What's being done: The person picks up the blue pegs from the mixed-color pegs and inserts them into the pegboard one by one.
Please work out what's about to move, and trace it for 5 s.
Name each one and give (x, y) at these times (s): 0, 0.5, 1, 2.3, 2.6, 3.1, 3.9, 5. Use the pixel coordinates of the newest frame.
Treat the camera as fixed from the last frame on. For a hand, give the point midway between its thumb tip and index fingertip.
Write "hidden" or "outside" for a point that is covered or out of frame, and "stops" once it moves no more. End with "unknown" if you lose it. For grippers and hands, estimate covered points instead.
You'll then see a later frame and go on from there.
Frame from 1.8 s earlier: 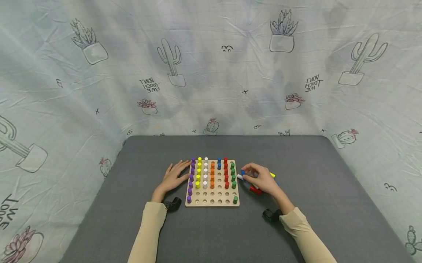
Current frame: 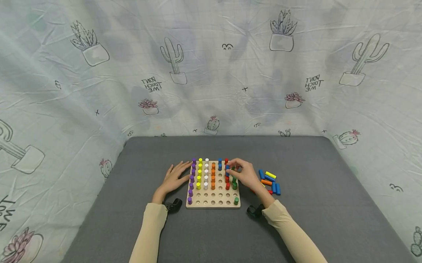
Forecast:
blue cylindrical peg: (228, 168) (223, 168) (221, 171) stops
right hand: (225, 169) (221, 168) (219, 168) (217, 170) (217, 170) (220, 168) (231, 164) (250, 162)

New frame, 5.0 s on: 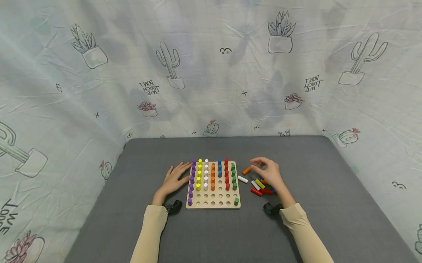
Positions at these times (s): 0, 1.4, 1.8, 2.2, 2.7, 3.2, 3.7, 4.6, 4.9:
blue cylindrical peg: (262, 176) (262, 176) (260, 172) (258, 172) (257, 171) (257, 169) (255, 167) (247, 166) (243, 166)
right hand: (250, 165) (258, 170) (257, 173) (255, 173) (256, 173) (255, 171) (253, 169) (244, 168) (240, 167)

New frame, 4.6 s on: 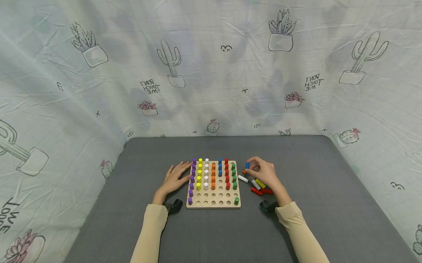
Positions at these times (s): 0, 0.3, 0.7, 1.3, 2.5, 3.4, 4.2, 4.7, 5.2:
blue cylindrical peg: (247, 166) (243, 166) (239, 166) (229, 167) (221, 176) (221, 176) (220, 178) stops
right hand: (245, 168) (241, 168) (236, 168) (226, 169) (218, 177) (218, 178) (218, 179) (219, 179) (222, 176)

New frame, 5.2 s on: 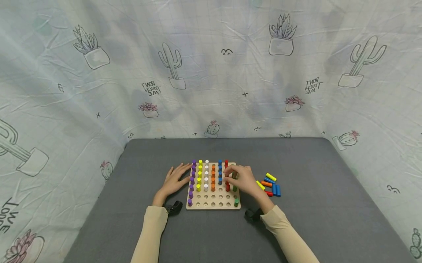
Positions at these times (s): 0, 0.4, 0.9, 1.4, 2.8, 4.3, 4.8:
right hand: (222, 177) (229, 175) (239, 173) (248, 172) (264, 178) stops

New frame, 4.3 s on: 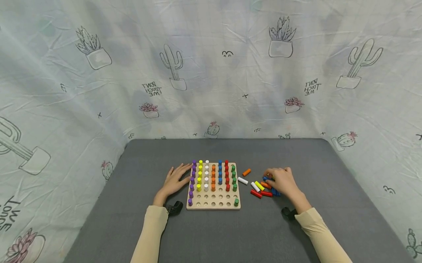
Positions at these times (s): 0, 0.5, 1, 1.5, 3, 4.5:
blue cylindrical peg: (267, 180) (265, 178) (262, 175) (259, 173) (247, 172) (227, 178)
right hand: (263, 180) (262, 179) (259, 176) (256, 175) (243, 175) (224, 181)

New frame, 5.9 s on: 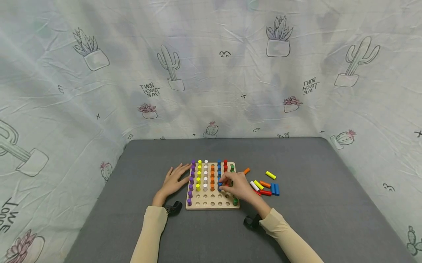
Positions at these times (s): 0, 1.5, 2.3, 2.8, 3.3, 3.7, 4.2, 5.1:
right hand: (218, 188) (223, 185) (235, 182) (241, 181) (250, 182) (257, 183) (265, 184) (274, 187)

